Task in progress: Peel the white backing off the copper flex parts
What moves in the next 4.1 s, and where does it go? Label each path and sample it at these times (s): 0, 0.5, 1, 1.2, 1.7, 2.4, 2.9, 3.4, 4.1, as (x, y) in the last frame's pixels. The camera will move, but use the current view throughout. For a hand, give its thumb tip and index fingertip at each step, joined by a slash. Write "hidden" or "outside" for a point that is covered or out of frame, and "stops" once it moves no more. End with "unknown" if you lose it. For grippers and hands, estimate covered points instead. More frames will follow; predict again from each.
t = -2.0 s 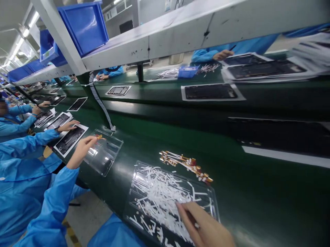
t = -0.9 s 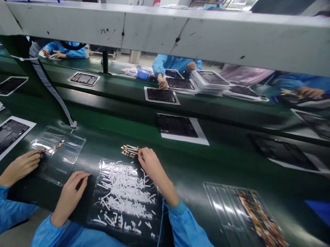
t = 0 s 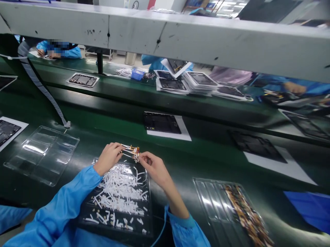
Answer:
copper flex cable: (129, 155) (130, 171) (126, 181) (125, 183) (128, 183) (130, 187) (127, 188) (129, 192) (126, 189)
left hand: (124, 155)/(128, 151) (128, 174)/(130, 171) (124, 182)/(125, 174) (123, 184)/(124, 174) (122, 186)/(124, 178) (125, 187)/(127, 179) (122, 188)/(126, 179) (113, 189)/(117, 178) (120, 191)/(126, 187)
right hand: (139, 158)/(138, 160) (131, 173)/(131, 176) (128, 185)/(124, 184) (127, 187)/(123, 188) (129, 185)/(129, 188) (130, 189)/(127, 190) (127, 191)/(124, 193) (129, 192)/(127, 199) (125, 185)/(122, 191)

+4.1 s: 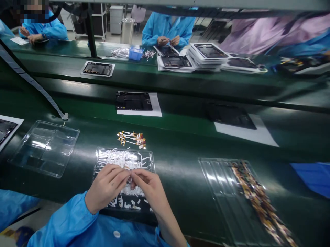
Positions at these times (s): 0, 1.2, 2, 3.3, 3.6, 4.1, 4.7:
copper flex cable: (131, 176) (134, 184) (133, 182) (134, 184) (136, 179) (133, 179) (133, 173)
left hand: (126, 178)/(131, 175) (114, 164)/(115, 159) (131, 181)/(136, 177) (139, 190)/(143, 182) (135, 182)/(139, 176) (132, 180)/(136, 181) (133, 178)/(134, 169)
right hand: (130, 172)/(128, 178) (133, 182)/(130, 184) (133, 183)/(126, 184) (140, 194)/(132, 165) (144, 182)/(138, 170) (141, 178)/(137, 179) (138, 182)/(136, 182)

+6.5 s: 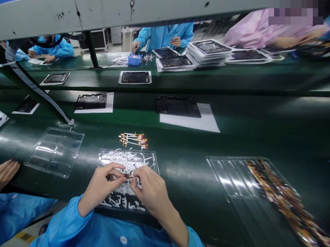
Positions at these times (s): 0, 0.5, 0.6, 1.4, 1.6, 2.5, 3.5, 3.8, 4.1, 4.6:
copper flex cable: (128, 176) (60, 136) (60, 134) (55, 147) (55, 147) (55, 147) hidden hidden hidden hidden
copper flex cable: hidden hidden hidden hidden (131, 142) (134, 173) (130, 176) (129, 177) (132, 180) (133, 177)
left hand: (125, 177)/(126, 169) (60, 138)/(58, 135) (54, 138)/(52, 136) (97, 166)/(101, 165) (108, 168)/(112, 168) (132, 174)/(134, 167) (125, 176)/(129, 167) (126, 177)/(129, 167) (125, 177)/(122, 169) (123, 170)/(123, 164)
right hand: (138, 175)/(133, 179) (148, 174)/(148, 176) (148, 173)/(146, 172) (132, 146)/(133, 142) (133, 145)/(135, 144) (137, 176)/(134, 175) (132, 180)/(128, 181) (132, 181)/(127, 183) (133, 180)/(133, 185) (132, 177)/(132, 180)

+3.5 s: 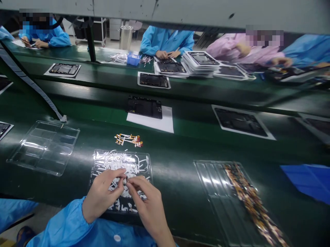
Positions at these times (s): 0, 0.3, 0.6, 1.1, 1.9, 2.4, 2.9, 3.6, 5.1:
copper flex cable: (126, 179) (126, 180) (128, 183) (129, 179) (129, 179) (130, 179) (130, 182) (173, 192) (130, 180)
left hand: (121, 179)/(126, 170) (122, 180)/(127, 171) (120, 180)/(119, 171) (118, 172)/(120, 166) (125, 181)/(131, 177) (124, 174)/(124, 169) (126, 181)/(128, 178) (117, 174)/(123, 169) (129, 179)/(128, 183)
right hand: (129, 183)/(125, 185) (128, 184)/(124, 186) (130, 183)/(129, 188) (129, 180)/(128, 183) (129, 179)/(125, 183) (133, 184)/(130, 184) (131, 183)/(128, 185) (165, 192)/(159, 173) (135, 190)/(131, 190)

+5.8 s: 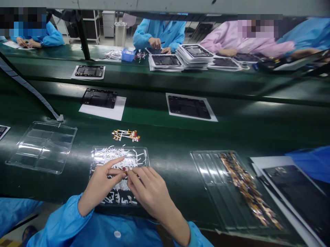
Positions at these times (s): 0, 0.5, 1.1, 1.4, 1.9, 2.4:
copper flex cable: (126, 171) (122, 175) stops
left hand: (124, 173)/(124, 157) (117, 176)/(122, 163) (117, 178)/(122, 164) (116, 177)/(122, 165) (118, 179)/(126, 169) (116, 180)/(125, 172)
right hand: (130, 175)/(126, 173) (133, 176)/(129, 179) (129, 176)/(125, 177) (125, 178)/(120, 176) (127, 175)/(123, 180) (124, 177)/(123, 180)

